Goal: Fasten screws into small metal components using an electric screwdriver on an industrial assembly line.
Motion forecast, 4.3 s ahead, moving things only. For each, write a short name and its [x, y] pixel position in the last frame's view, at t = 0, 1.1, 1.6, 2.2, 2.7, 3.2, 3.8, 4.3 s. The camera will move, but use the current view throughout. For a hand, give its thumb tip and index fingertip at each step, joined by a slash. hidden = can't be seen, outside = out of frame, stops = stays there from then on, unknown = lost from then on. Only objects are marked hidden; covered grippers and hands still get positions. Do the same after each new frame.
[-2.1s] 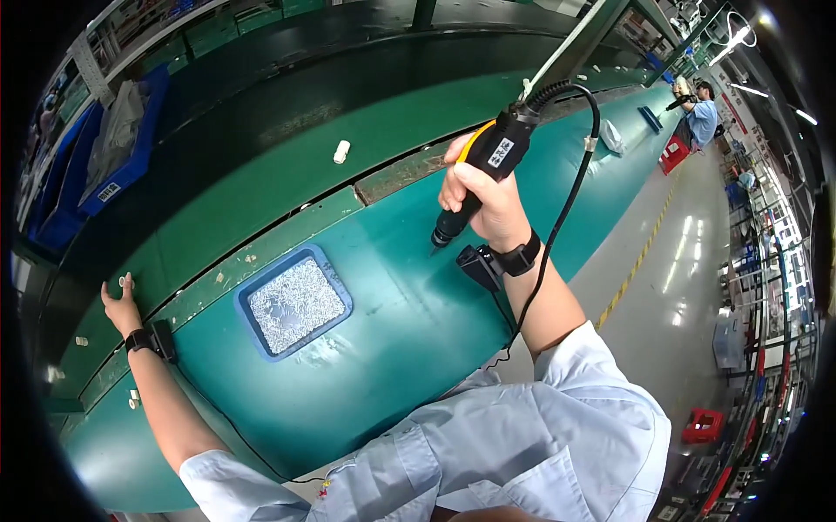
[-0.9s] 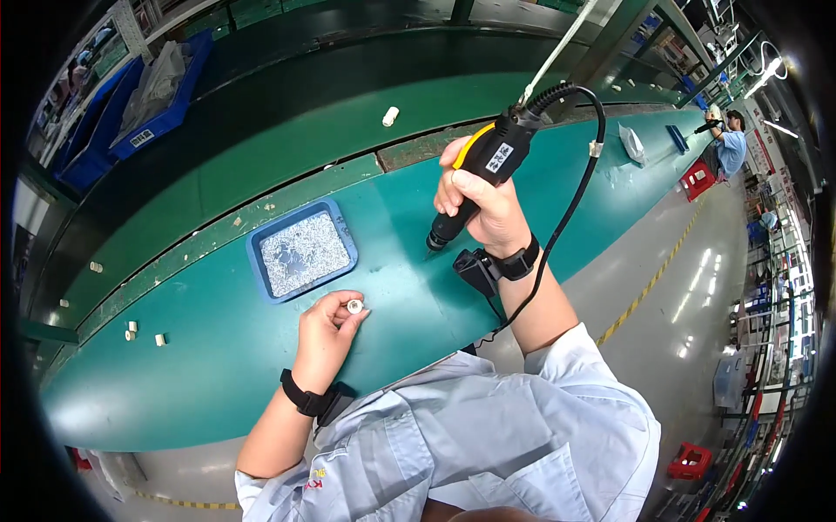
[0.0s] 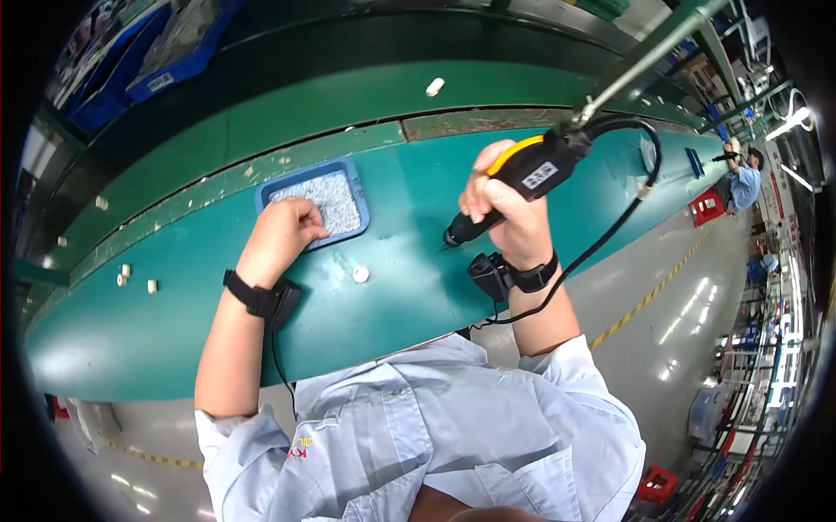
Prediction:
black and orange electric screwdriver: [520, 176] [476, 271] [461, 301] [440, 256] [380, 237] [362, 236] [474, 227] [469, 233]
tiny silver screw: hidden [392, 301] [399, 310] [340, 278] hidden hidden hidden hidden
left hand: [322, 233]/[318, 223] [385, 306]/[381, 297] [392, 317]/[383, 309] [378, 284]/[374, 263] [377, 279]/[373, 265] [376, 280]/[372, 267] [331, 212]/[329, 209] [336, 233]/[333, 228]
right hand: [486, 187]/[482, 166] [535, 304]/[487, 240] [524, 336]/[480, 289] [495, 255]/[435, 213] [379, 230]/[365, 202] [348, 239]/[347, 210] [521, 238]/[484, 189] [549, 236]/[492, 182]

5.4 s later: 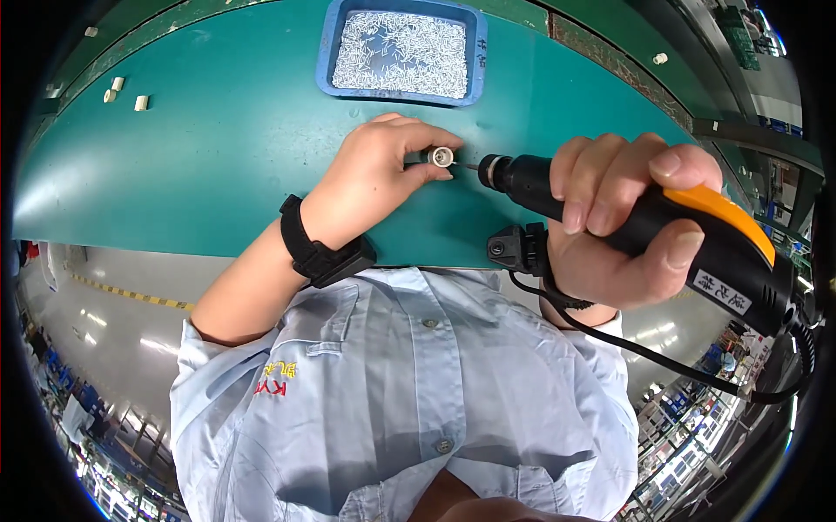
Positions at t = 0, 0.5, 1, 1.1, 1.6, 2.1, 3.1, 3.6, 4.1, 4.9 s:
black and orange electric screwdriver: [650, 226] [618, 171] [588, 141] [625, 190] [674, 211] [681, 214] [677, 241] [672, 220] [679, 231] [653, 282]
small cream cylindrical component: [441, 157] [438, 156] [417, 151] [407, 148] outside outside hidden hidden hidden hidden
small cream cylindrical component: hidden hidden hidden hidden outside outside [433, 159] [433, 159] [433, 159] hidden
left hand: [442, 176]/[447, 147] [434, 172]/[435, 151] [424, 166]/[425, 147] [423, 156]/[424, 136] outside outside [424, 80]/[424, 64] [421, 41]/[424, 32] [409, 44]/[415, 35] [448, 196]/[447, 183]
right hand: [703, 267]/[666, 153] [602, 160]/[573, 98] [566, 139]/[534, 71] [699, 239]/[655, 132] [708, 241]/[691, 181] [711, 231]/[694, 178] [713, 270]/[699, 205] [713, 270]/[700, 182] [715, 276]/[698, 174] [709, 379]/[719, 269]

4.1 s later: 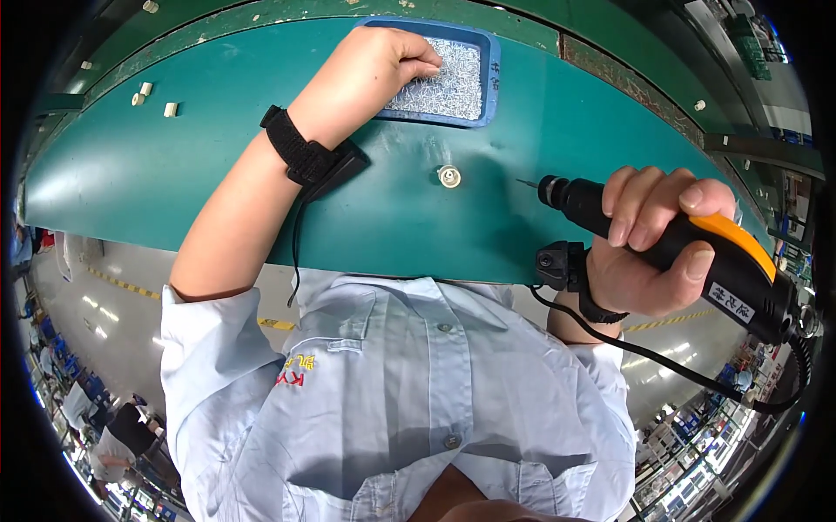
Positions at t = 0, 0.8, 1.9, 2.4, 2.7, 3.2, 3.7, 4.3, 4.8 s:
black and orange electric screwdriver: [673, 244] [642, 290] [570, 181] [664, 244] [655, 244] [661, 246] [636, 286] [626, 225] [601, 184]
tiny silver screw: hidden hidden hidden hidden hidden [457, 93] [471, 214] [453, 178] hidden
left hand: [427, 67]/[433, 58] [462, 212]/[462, 200] [462, 191]/[462, 169] [463, 162]/[460, 139] [435, 95]/[430, 84] [446, 102]/[447, 94] [455, 217]/[456, 206] [452, 188]/[454, 166] [448, 189]/[455, 169]
right hand: [707, 285]/[692, 188] [698, 384]/[703, 276] [554, 170]/[542, 123] [738, 326]/[724, 202] [707, 307]/[695, 202] [728, 321]/[717, 218] [706, 388]/[706, 282] [695, 261]/[639, 144] [576, 172]/[560, 112]

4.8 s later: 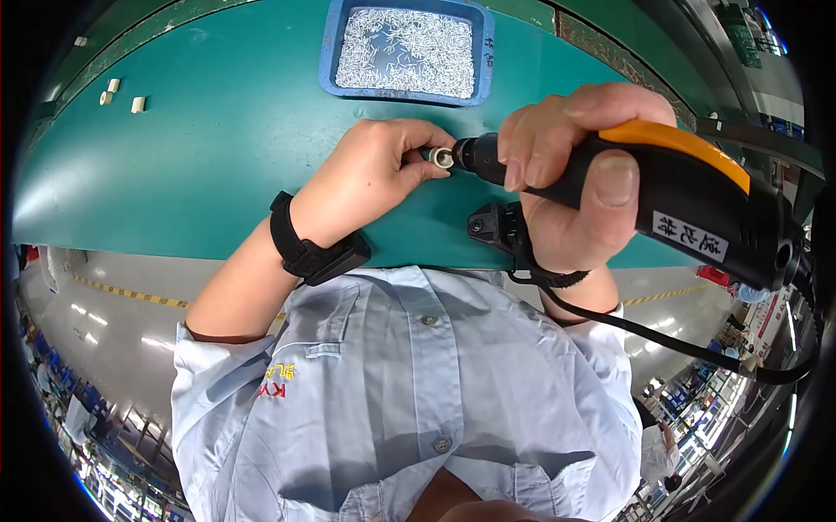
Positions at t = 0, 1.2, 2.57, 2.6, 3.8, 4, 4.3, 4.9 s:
black and orange electric screwdriver: [630, 181] [688, 220] [687, 253] [687, 254] [668, 302] [667, 286] [663, 249] [618, 187]
small cream cylindrical component: [441, 158] outside hidden hidden hidden hidden hidden hidden
tiny silver screw: hidden hidden hidden hidden [476, 196] [483, 200] [469, 174] hidden
left hand: [438, 172]/[445, 150] outside [428, 70]/[429, 55] [429, 74]/[430, 61] [461, 201]/[458, 187] [460, 189]/[464, 163] [456, 176]/[457, 150] [456, 170]/[456, 151]
right hand: [608, 169]/[581, 96] [718, 250]/[702, 188] [722, 310]/[719, 214] [722, 310]/[719, 215] [715, 394]/[734, 289] [716, 371]/[723, 259] [725, 319]/[709, 197] [612, 166]/[579, 95]

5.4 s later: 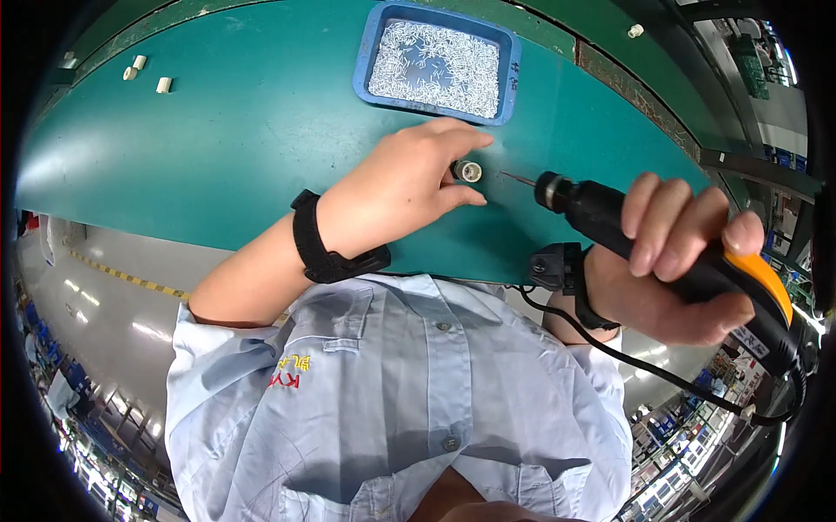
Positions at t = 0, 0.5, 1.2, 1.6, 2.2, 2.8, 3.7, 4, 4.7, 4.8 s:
black and orange electric screwdriver: [677, 256] [672, 262] [654, 287] [650, 277] [653, 232] [626, 200] [665, 222] [670, 201] [679, 240] [676, 247]
small cream cylindrical component: [469, 171] [469, 171] [469, 171] [463, 167] [457, 163] [461, 167] outside stops
small cream cylindrical component: hidden hidden hidden hidden hidden hidden hidden outside [455, 151] [456, 155]
tiny silver screw: hidden hidden [484, 205] [485, 196] [505, 176] hidden hidden hidden hidden hidden
left hand: [477, 177]/[479, 153] [458, 71]/[459, 63] [469, 208]/[468, 197] [473, 201]/[468, 192] [460, 178]/[467, 158] [460, 178]/[469, 157] outside outside [456, 172]/[457, 153] [456, 178]/[458, 158]
right hand: [729, 324]/[721, 213] [713, 318]/[713, 226] [703, 377]/[715, 276] [696, 366]/[702, 259] [693, 255]/[655, 155] [588, 180]/[584, 125] [698, 255]/[680, 192] [700, 225]/[679, 173] [716, 300]/[707, 208] [712, 318]/[708, 222]

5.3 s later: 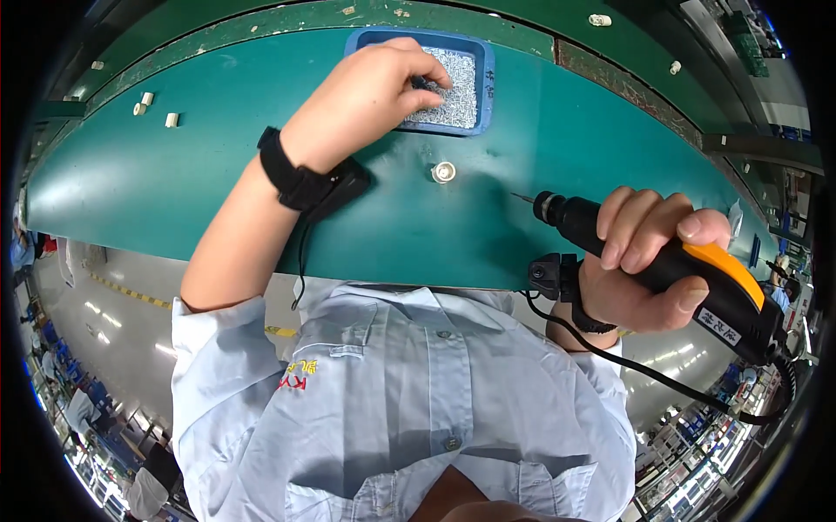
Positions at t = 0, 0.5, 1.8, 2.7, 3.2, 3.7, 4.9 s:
black and orange electric screwdriver: [664, 258] [697, 261] [649, 266] [593, 203] [536, 188] [514, 168] [658, 258]
tiny silver screw: hidden hidden [472, 203] [429, 156] hidden hidden hidden
left hand: [432, 112]/[436, 87] [420, 82]/[426, 77] [452, 188]/[453, 158] [448, 191]/[450, 171] [450, 193]/[451, 175] [451, 192]/[454, 177] [430, 73]/[429, 72]
right hand: [699, 333]/[693, 230] [665, 252]/[655, 192] [705, 342]/[683, 235] [657, 291]/[602, 139] [560, 257]/[533, 129] [539, 229]/[512, 136] [689, 280]/[668, 211]

